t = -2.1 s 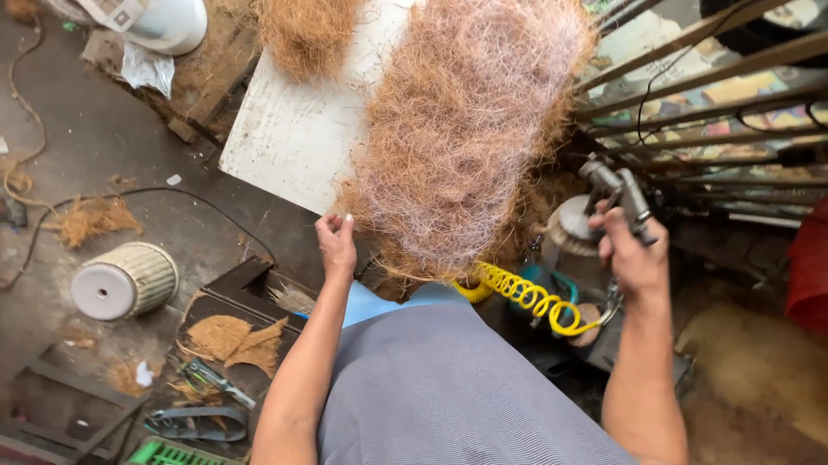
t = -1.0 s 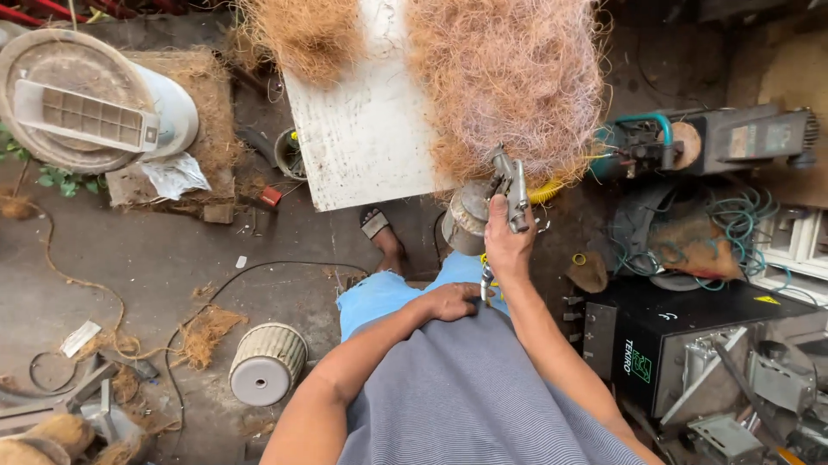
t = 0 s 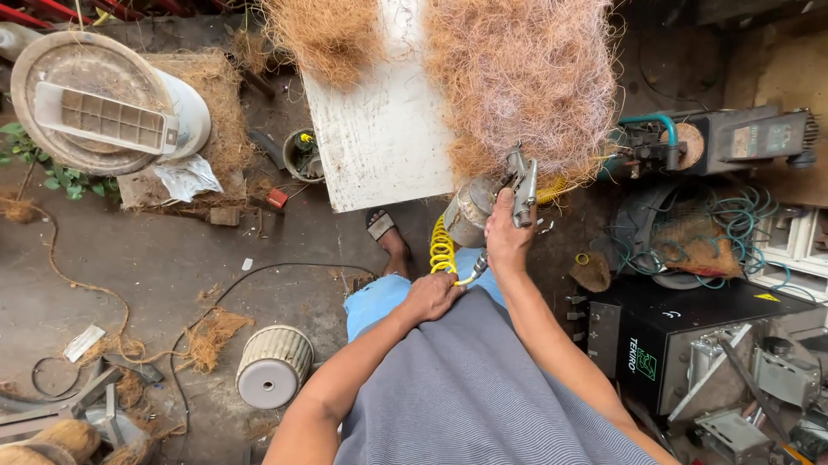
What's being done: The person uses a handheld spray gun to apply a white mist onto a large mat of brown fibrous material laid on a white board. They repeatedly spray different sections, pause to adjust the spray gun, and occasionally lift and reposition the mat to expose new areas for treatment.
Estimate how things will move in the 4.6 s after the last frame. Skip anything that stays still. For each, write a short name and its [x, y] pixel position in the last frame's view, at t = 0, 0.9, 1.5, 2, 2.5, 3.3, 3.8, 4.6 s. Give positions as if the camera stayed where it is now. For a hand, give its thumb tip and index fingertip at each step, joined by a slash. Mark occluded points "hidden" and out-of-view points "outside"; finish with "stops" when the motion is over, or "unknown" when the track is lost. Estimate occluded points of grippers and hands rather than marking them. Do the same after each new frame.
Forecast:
metal spray gun with canister: [507, 194] [461, 147] [523, 318] [535, 339] [551, 344] [544, 313] [554, 258] [537, 221]
yellow coiled air hose: [442, 252] [433, 240] [515, 253] [521, 274] [536, 274] [482, 352] [488, 337] [516, 295]
left hand: [465, 287]/[453, 291] [423, 269]/[420, 248] [472, 345]/[465, 318] [490, 353]/[483, 349] [500, 364]/[501, 350] [493, 317]/[483, 315] [479, 268]/[478, 245] [460, 266]/[459, 259]
right hand: [507, 186]/[499, 201] [471, 139]/[455, 149] [590, 330]/[515, 294] [589, 351]/[514, 313] [596, 357]/[517, 301] [609, 325]/[516, 286] [587, 292]/[542, 246] [539, 214]/[529, 239]

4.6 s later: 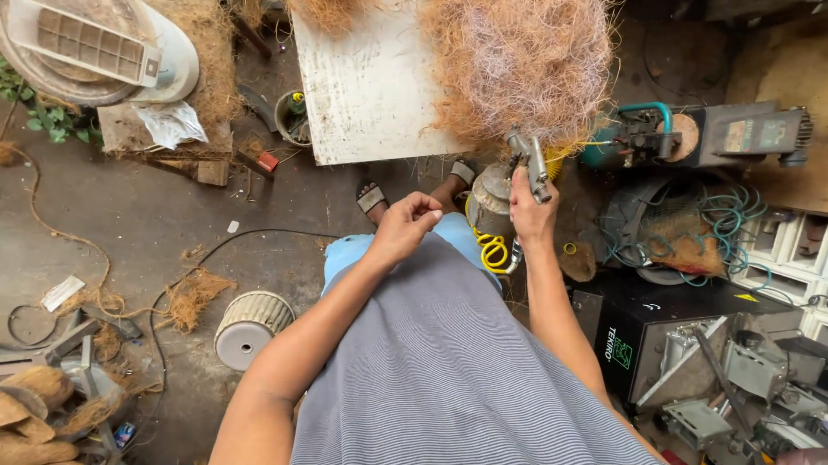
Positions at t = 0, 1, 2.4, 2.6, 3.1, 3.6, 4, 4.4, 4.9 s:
metal spray gun with canister: [517, 174] [532, 244] [532, 219] [536, 210] [531, 206] [538, 205] [537, 205] [550, 203] [542, 192]
yellow coiled air hose: [492, 249] [553, 197] [505, 263] [502, 259] [503, 261] [505, 259] [507, 261] [513, 262] [512, 256]
left hand: [437, 215]/[438, 210] [509, 192]/[534, 206] [483, 200]/[494, 168] [486, 202]/[488, 192] [499, 220]/[515, 213] [499, 225]/[515, 214] [506, 219]/[514, 214] [517, 223]/[519, 216] [498, 209]/[506, 205]
right hand: [520, 167]/[509, 194] [535, 264]/[524, 257] [551, 253]/[534, 219] [553, 249]/[548, 212] [547, 250]/[559, 201] [551, 247]/[556, 202] [544, 244]/[548, 206] [567, 234]/[548, 222] [556, 230]/[535, 229]

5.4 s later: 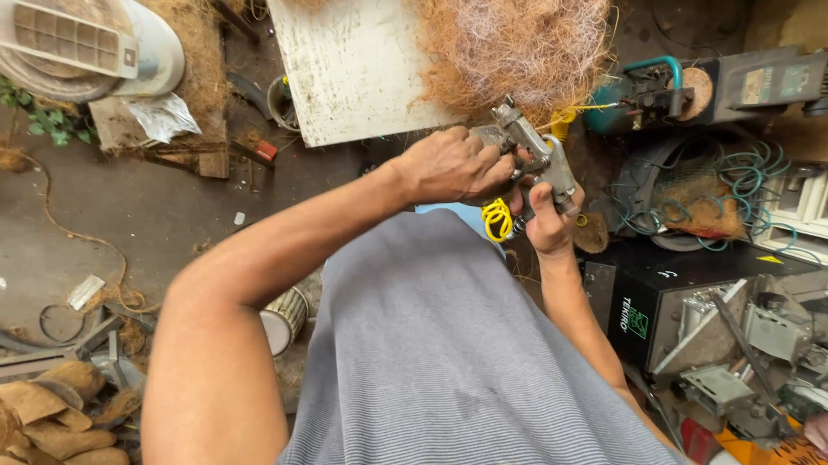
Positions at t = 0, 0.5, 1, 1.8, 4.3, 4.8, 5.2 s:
metal spray gun with canister: [528, 147] [529, 131] [515, 76] outside hidden hidden hidden
large brown fiber mat: [512, 58] [512, 58] [512, 58] [512, 58] [512, 58] outside outside
yellow coiled air hose: [497, 220] [493, 220] [478, 186] [451, 162] hidden outside outside
left hand: [489, 171]/[500, 162] [471, 165]/[494, 142] [383, 197]/[389, 186] [380, 198]/[380, 182] outside outside outside
right hand: [541, 188]/[515, 163] [541, 149]/[517, 150] [524, 62]/[509, 90] outside unknown

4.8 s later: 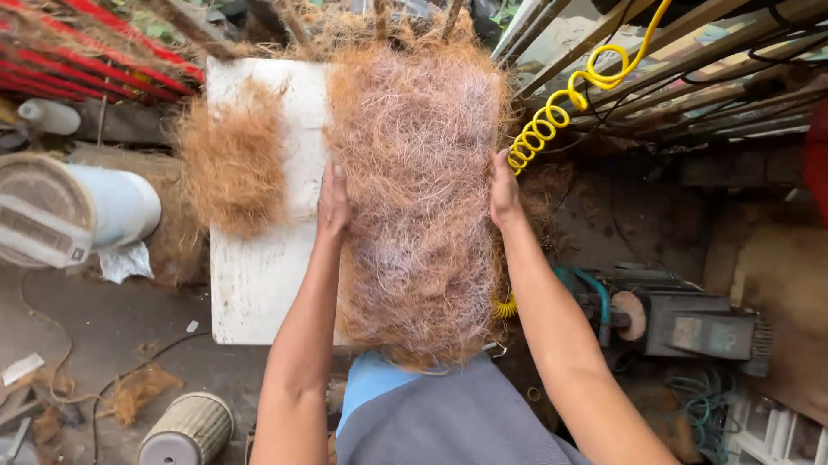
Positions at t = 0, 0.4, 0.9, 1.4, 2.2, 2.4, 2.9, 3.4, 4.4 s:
large brown fiber mat: [417, 207] [422, 201] [418, 203] [421, 192] [419, 200] [418, 207] [421, 224] [417, 239] [411, 226]
left hand: [334, 164]/[326, 159] [334, 88]/[321, 89] [327, 30]/[318, 30] [335, 50]/[319, 42] [315, 221]/[314, 215] [327, 246]/[317, 234] [343, 299]/[338, 290] [346, 283]/[347, 281] [318, 256]/[305, 239]
right hand: [512, 145]/[500, 143] [524, 52]/[503, 61] [492, 50]/[496, 40] [518, 44]/[514, 41] [513, 219]/[509, 217] [501, 231]/[500, 230] [499, 285]/[501, 280] [496, 283]/[499, 285] [524, 223]/[525, 219]

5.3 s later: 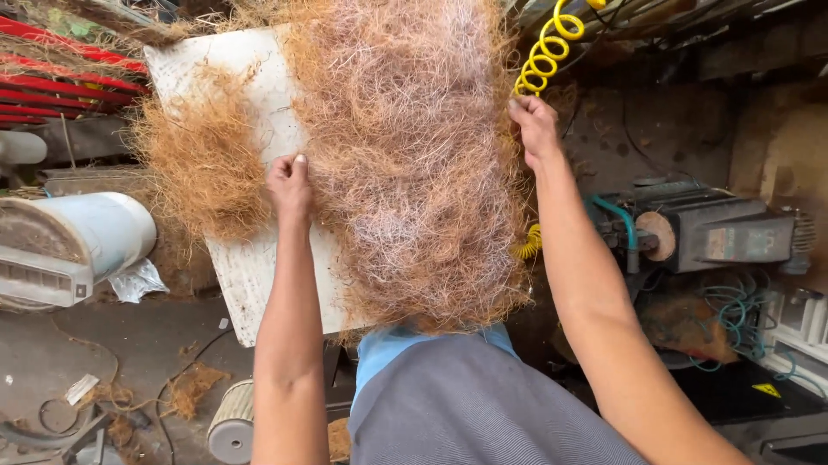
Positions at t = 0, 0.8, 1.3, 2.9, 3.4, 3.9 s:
large brown fiber mat: [408, 161] [404, 166] [415, 163] [441, 204] [507, 168] [667, 281]
small brown fiber clump: [204, 158] [204, 158] [204, 158] [204, 158] [204, 158] [221, 132]
left hand: [304, 156]/[304, 157] [279, 91]/[288, 105] [267, 88]/[249, 83] [334, 259]/[310, 234] [378, 311]/[373, 285] [269, 147]/[213, 132]
right hand: [509, 98]/[509, 100] [490, 22]/[494, 28] outside/[494, 4] [556, 95]/[562, 86] unknown

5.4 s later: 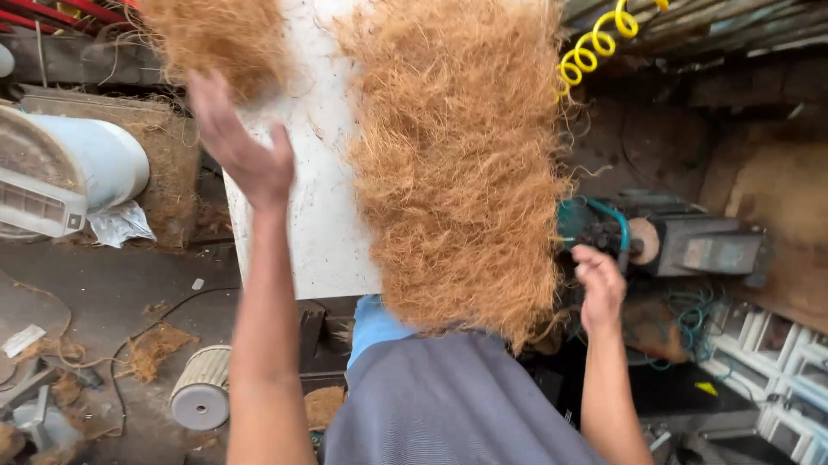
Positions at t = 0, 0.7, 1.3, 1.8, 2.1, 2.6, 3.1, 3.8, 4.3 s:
large brown fiber mat: [459, 161] [478, 151] [465, 174] [464, 197] [468, 207] [464, 213] [465, 228] stops
left hand: [284, 120]/[222, 80] [388, 105]/[355, 51] [379, 251]/[357, 241] [378, 277]/[372, 270] [379, 285]/[370, 276] [396, 299]/[373, 285] [427, 297]/[417, 295] [391, 291]/[357, 275] [384, 246]/[360, 230]
right hand: [577, 272]/[578, 257] [577, 144]/[605, 104] [531, 238]/[538, 230] [539, 252]/[536, 257] [544, 257]/[541, 261] [505, 289]/[517, 285] [458, 300]/[445, 293] [504, 306]/[493, 305] [548, 285]/[559, 273]

